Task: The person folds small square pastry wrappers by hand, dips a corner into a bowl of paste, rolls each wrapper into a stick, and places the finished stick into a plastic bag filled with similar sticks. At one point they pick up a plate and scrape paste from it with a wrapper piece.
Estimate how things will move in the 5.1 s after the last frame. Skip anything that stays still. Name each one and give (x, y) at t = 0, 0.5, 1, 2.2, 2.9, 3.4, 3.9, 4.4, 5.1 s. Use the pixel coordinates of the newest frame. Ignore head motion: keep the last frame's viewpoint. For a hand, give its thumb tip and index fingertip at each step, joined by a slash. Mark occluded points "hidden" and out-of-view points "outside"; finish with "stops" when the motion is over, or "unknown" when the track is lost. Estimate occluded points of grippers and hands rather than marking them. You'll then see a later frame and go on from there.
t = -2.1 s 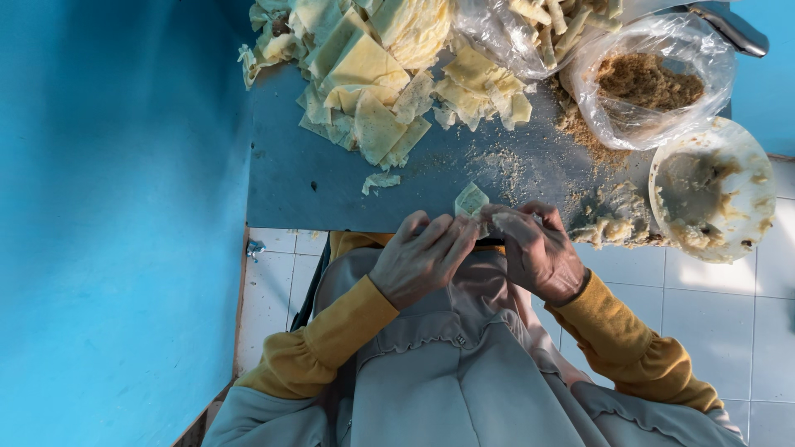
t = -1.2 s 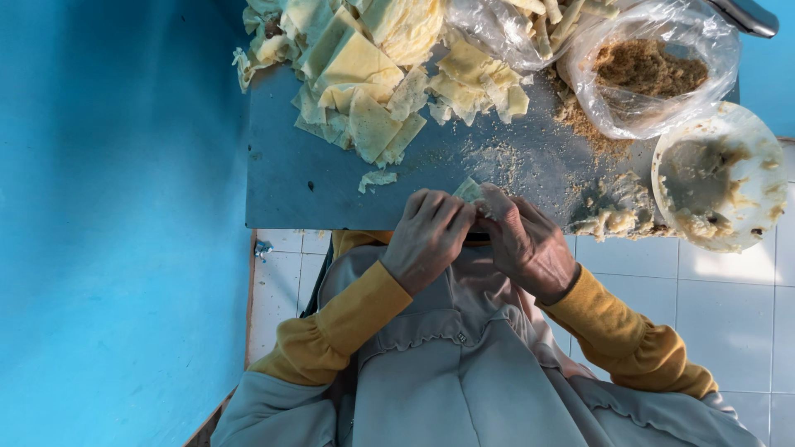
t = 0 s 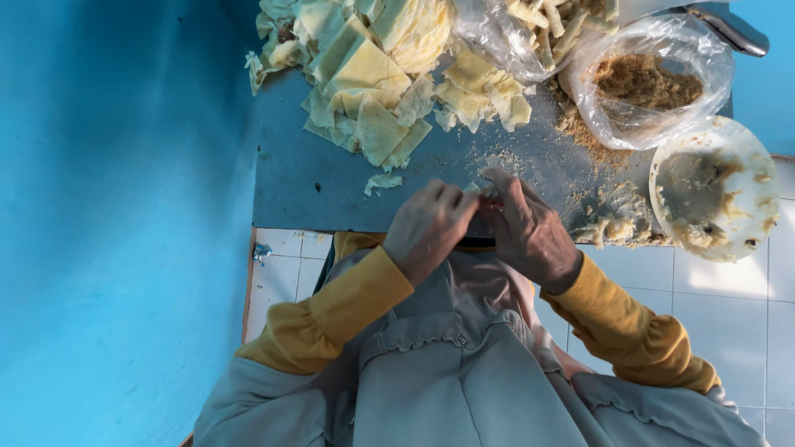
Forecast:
small pale pastry wrapper: hidden hidden hidden (436, 138) (466, 197) (472, 205) stops
left hand: (462, 214)/(467, 201) (460, 231)/(453, 198) (404, 174)/(397, 139) (408, 159)/(388, 114) (435, 206)/(438, 182) (453, 246)/(458, 219) stops
right hand: (493, 209)/(508, 175) (483, 227)/(489, 187) (481, 194)/(483, 137) (455, 129)/(445, 89) (495, 207)/(463, 169) (650, 276)/(618, 237) (629, 288)/(607, 253) (502, 217)/(473, 190) (504, 227)/(473, 194)

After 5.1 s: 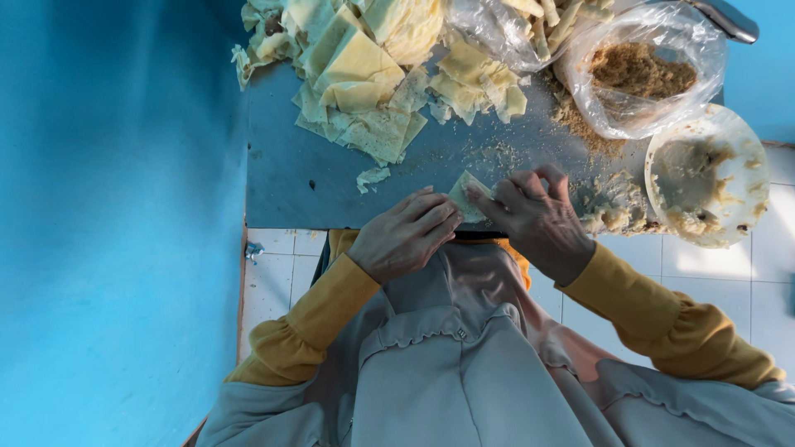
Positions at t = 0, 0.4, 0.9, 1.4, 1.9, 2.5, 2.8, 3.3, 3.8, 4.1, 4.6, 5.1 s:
small pale pastry wrapper: (470, 199) (464, 199) (471, 197) (471, 197) (461, 200) (470, 197) (471, 196) (466, 190) (465, 184) stops
left hand: (449, 238)/(460, 215) (450, 236)/(459, 214) (447, 235)/(457, 214) (449, 235)/(447, 218) (445, 214)/(432, 201) (450, 210)/(441, 207) (452, 219)/(458, 199) (454, 222)/(461, 205) (454, 212)/(459, 194) (446, 209)/(454, 192) (449, 211)/(453, 198) (451, 202)/(454, 187)
right hand: (501, 219)/(470, 188) (475, 172)/(471, 158) (522, 188)/(489, 170) (590, 46)/(605, 33) (466, 197)/(475, 180) (500, 200)/(504, 184) (509, 200)/(502, 178) (490, 215)/(481, 198) (483, 195)/(477, 170) (476, 198)/(481, 177) (483, 210)/(477, 187) (478, 194)/(499, 157)

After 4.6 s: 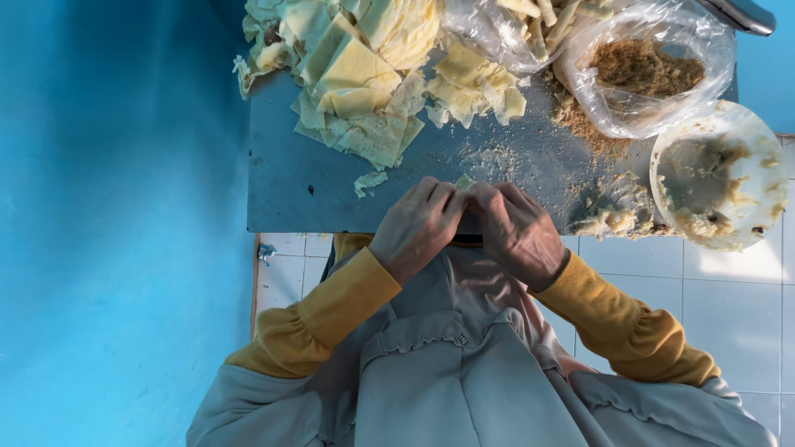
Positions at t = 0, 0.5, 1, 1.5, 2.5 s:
left hand: (450, 215)/(454, 202) (453, 205)/(456, 190) (450, 230)/(450, 204) (469, 206)/(453, 157) (376, 161)/(367, 131)
right hand: (484, 213)/(477, 190) (478, 197)/(496, 161) (484, 226)/(482, 194) (482, 219)/(479, 161) (378, 85)/(350, 12)

